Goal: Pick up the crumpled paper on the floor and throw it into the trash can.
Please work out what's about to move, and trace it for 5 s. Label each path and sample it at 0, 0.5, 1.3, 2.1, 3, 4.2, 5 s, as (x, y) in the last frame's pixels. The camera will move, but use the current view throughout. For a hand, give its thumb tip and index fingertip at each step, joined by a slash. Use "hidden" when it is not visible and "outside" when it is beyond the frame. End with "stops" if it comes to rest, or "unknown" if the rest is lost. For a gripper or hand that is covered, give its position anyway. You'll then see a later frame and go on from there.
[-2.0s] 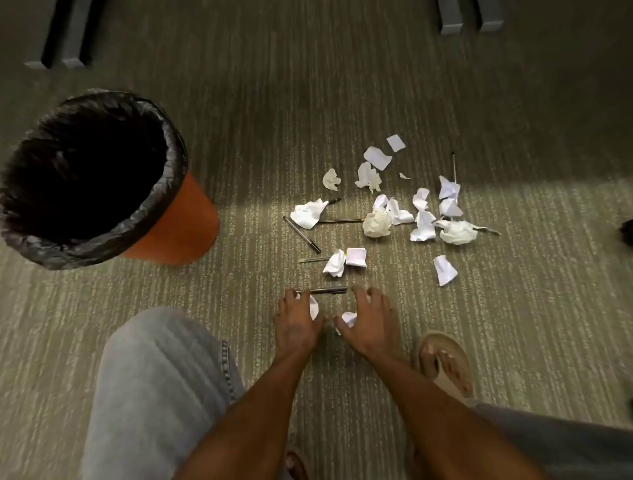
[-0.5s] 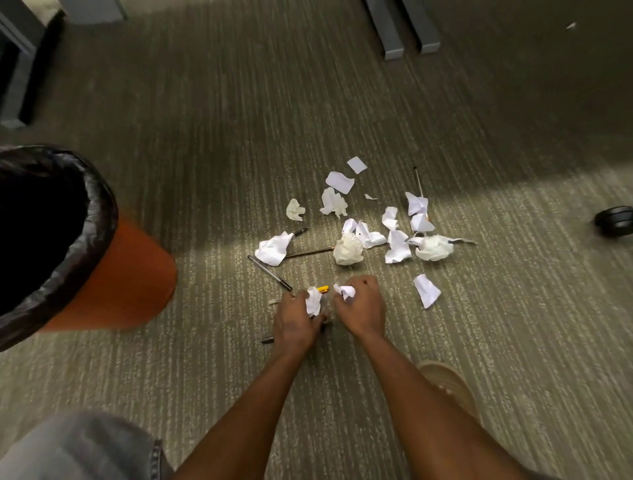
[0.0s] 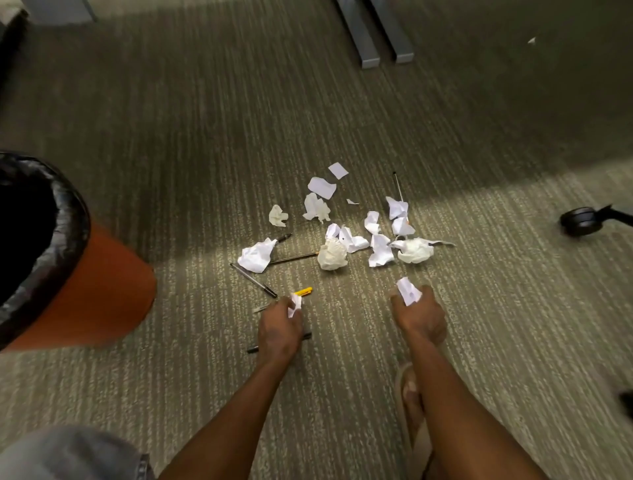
bunch of crumpled white paper: (296, 304) (277, 266) (31, 260) (49, 280) stops
bunch of crumpled white paper and tissue: (333, 252) (333, 252) (333, 252) (333, 252) (332, 264) (331, 233) (332, 230)
left hand: (298, 310)/(297, 312) (254, 259)/(256, 248) outside (204, 206)/(202, 194) (278, 255)/(272, 248) (286, 228)/(290, 213) (312, 230)/(315, 213)
right hand: (394, 294)/(417, 292) (270, 263)/(269, 261) outside (214, 207)/(209, 207) (328, 278)/(331, 257) (333, 240)/(332, 215) (339, 226)/(340, 229)

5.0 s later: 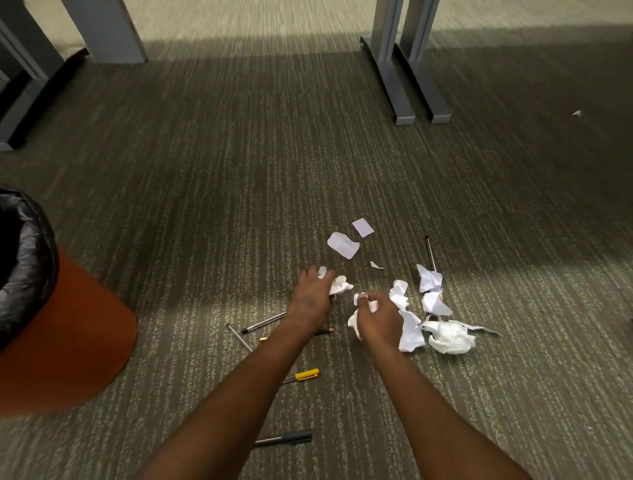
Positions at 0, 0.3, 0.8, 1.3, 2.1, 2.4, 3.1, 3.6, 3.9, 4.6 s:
bunch of crumpled white paper and tissue: (351, 299) (304, 301) outside outside hidden hidden hidden hidden hidden hidden
bunch of crumpled white paper scraps: (435, 319) (435, 319) (435, 319) (435, 319) (435, 319) (435, 319) (430, 335) (424, 341) (434, 351) (455, 320)
left hand: (327, 294)/(333, 274) (292, 312)/(295, 288) outside/(56, 219) outside outside (16, 249)/(62, 231) (418, 355)/(406, 319) (412, 361)/(410, 332) (425, 360)/(418, 332) (426, 384)/(438, 352)
right hand: (360, 295)/(360, 299) (304, 260)/(296, 280) (75, 240)/(89, 236) outside outside (180, 262)/(177, 254) (439, 342)/(444, 328) (430, 356)/(438, 333) (438, 362)/(447, 354) (444, 309)/(457, 298)

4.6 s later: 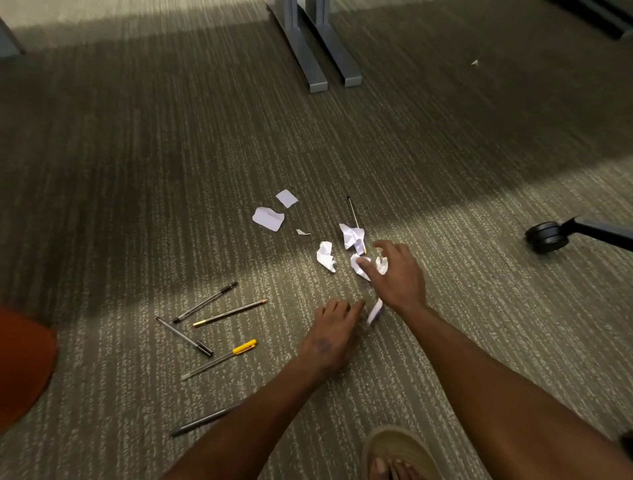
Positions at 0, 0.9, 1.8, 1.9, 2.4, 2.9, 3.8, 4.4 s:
bunch of crumpled white paper scraps: (374, 267) (352, 234) (305, 245) (290, 244) (291, 228) (297, 218) (252, 247) outside
left hand: (355, 330)/(363, 299) (309, 231)/(293, 248) (300, 269)/(293, 264) (283, 258)/(276, 250) (284, 221)/(275, 204) (286, 204)/(283, 196) (234, 248)/(240, 249) outside
right hand: (359, 259)/(372, 246) (341, 239)/(358, 226) (296, 217)/(308, 224) (297, 231)/(303, 224) (300, 244)/(306, 238) (301, 236)/(303, 233) (296, 236)/(295, 232) outside

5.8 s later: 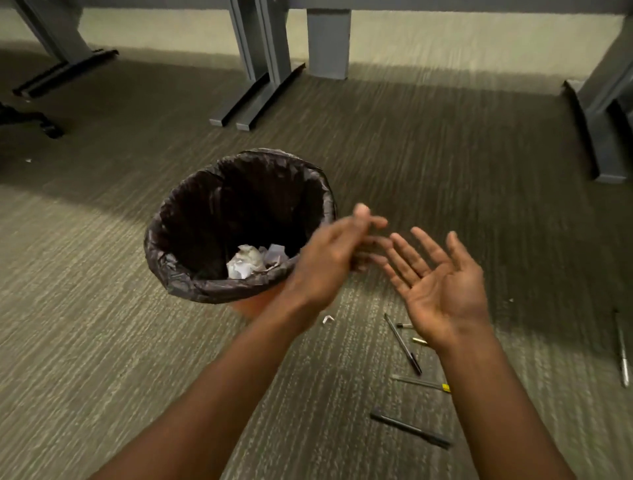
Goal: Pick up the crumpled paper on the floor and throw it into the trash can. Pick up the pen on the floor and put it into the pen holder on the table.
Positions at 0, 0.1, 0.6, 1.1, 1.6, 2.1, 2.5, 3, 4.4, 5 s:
tiny white paper scrap: (328, 319) (334, 318) (353, 316) (363, 315) (416, 289) (340, 218) hidden hidden hidden hidden
tiny paper speck: (510, 300) (510, 300) (510, 300) (512, 300) (510, 299) (386, 204) hidden hidden hidden hidden
dark grey marker pen: (410, 430) (410, 430) (410, 430) (410, 430) (410, 430) (410, 430) (410, 430) (410, 430) (411, 368) (393, 363)
pen with yellow cap: (423, 383) (423, 383) (423, 383) (423, 383) (423, 383) (423, 383) (423, 383) (423, 383) (424, 386) (396, 369)
left hand: (366, 208)/(388, 224) (408, 282)/(408, 280) (336, 338)/(343, 322) (370, 319)/(377, 310) (419, 289)/(417, 277) (338, 205)/(341, 196) (234, 214)/(233, 206) (356, 225)/(353, 198) (415, 374)/(419, 374) (399, 373)/(406, 375)
right hand: (447, 235)/(409, 231) (465, 262)/(432, 258) (536, 365)/(534, 361) (513, 308)/(512, 300) (507, 301)/(506, 297) (384, 208)/(383, 202) (299, 194)/(287, 186) (443, 260)/(436, 252) (449, 397)/(447, 387) (430, 349)/(429, 349)

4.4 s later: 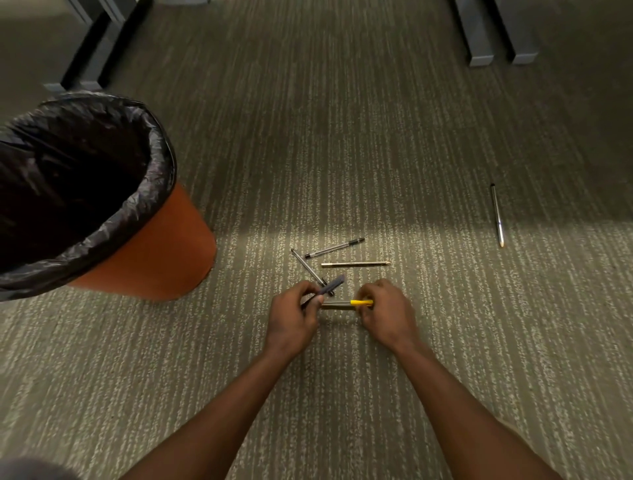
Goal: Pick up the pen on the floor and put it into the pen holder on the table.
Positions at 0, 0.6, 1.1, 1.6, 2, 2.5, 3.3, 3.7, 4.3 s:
dark grey marker pen: (322, 292) (307, 294) (274, 298) (294, 282) (306, 299) (284, 297) (294, 290) (310, 285) (286, 220)
pen with yellow cap: (344, 304) (313, 297) (281, 295) (302, 280) (313, 299) (294, 294) (304, 287) (319, 286) (311, 226)
clear pen with black cap: (311, 270) (311, 270) (306, 262) (316, 293) (309, 292) (288, 298) (298, 291) (314, 287) (295, 219)
clear pen with black ends: (334, 248) (334, 248) (334, 248) (334, 248) (334, 248) (334, 249) (307, 280) (316, 282) (302, 227)
left hand: (320, 296)/(323, 294) (307, 300)/(315, 299) (278, 297)/(283, 288) (294, 283)/(307, 270) (316, 299)/(323, 284) (293, 293)/(303, 283) (264, 260)/(310, 276) (316, 281)/(326, 274) (302, 216)/(309, 192)
right hand: (360, 306)/(357, 298) (329, 269)/(330, 269) (326, 280)/(324, 277) (322, 274)/(324, 278) (310, 278)/(307, 254) (364, 248)/(356, 240) (320, 261)/(313, 256) (329, 257)/(322, 237) (288, 182)/(270, 188)

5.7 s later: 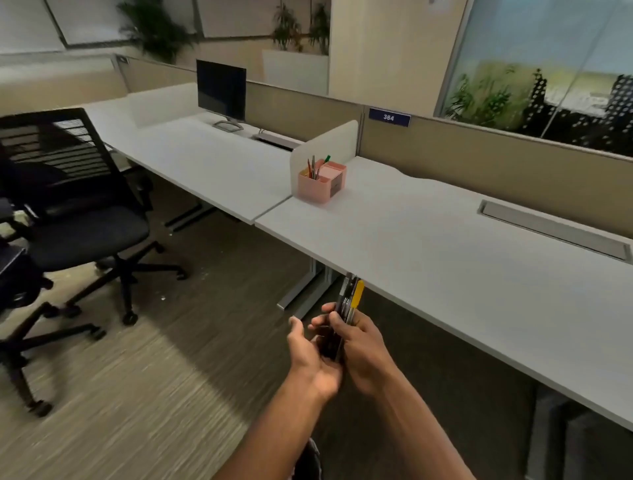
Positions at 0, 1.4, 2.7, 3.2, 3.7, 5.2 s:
dark grey marker pen: (340, 307) (332, 159) (321, 175) (321, 175) (321, 175) hidden
pen with yellow cap: (350, 309) (337, 159) (324, 179) (324, 179) (324, 179) hidden
clear pen with black cap: (344, 308) (334, 158) (323, 175) (323, 175) (323, 175) hidden
clear pen with black ends: (347, 306) (335, 159) (324, 175) (324, 175) (324, 175) hidden
left hand: (297, 315)/(340, 321) (334, 218)/(320, 214) (334, 226)/(321, 219) (336, 216)/(323, 211) (332, 225)/(316, 205) outside
right hand: (333, 316)/(322, 311) (328, 161)/(323, 160) (328, 178)/(338, 172) (344, 210)/(353, 200) (346, 236)/(366, 212) outside

